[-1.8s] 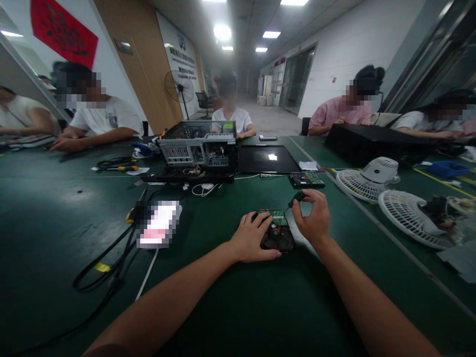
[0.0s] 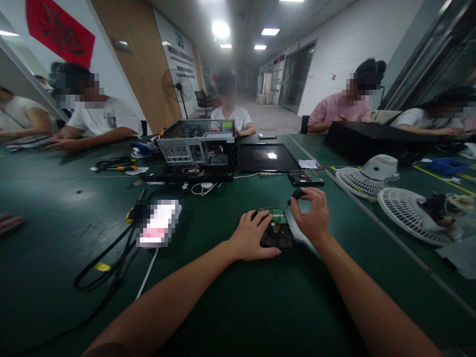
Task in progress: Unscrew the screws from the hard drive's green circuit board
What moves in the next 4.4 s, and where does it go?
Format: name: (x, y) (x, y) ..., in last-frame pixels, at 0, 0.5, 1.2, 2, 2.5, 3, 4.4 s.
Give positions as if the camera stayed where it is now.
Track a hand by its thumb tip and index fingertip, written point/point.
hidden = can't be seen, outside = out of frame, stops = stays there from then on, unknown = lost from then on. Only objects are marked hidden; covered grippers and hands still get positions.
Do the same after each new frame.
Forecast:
green-handled screwdriver: (295, 196) (295, 197) (295, 198) (295, 197) (249, 197) hidden (247, 208)
hard drive with green circuit board: (275, 229) (275, 229) (275, 229) (275, 229) (275, 229) (269, 223) (277, 211)
left hand: (281, 256)/(276, 215) (280, 255)/(275, 215) (280, 255)/(275, 215) (266, 218)/(257, 197) (251, 204)/(253, 190) unknown
right hand: (295, 200)/(302, 189) (295, 200)/(302, 189) (295, 201)/(303, 189) (298, 196)/(309, 188) (273, 209)/(284, 196) (260, 232)/(275, 204) (289, 199)/(269, 204)

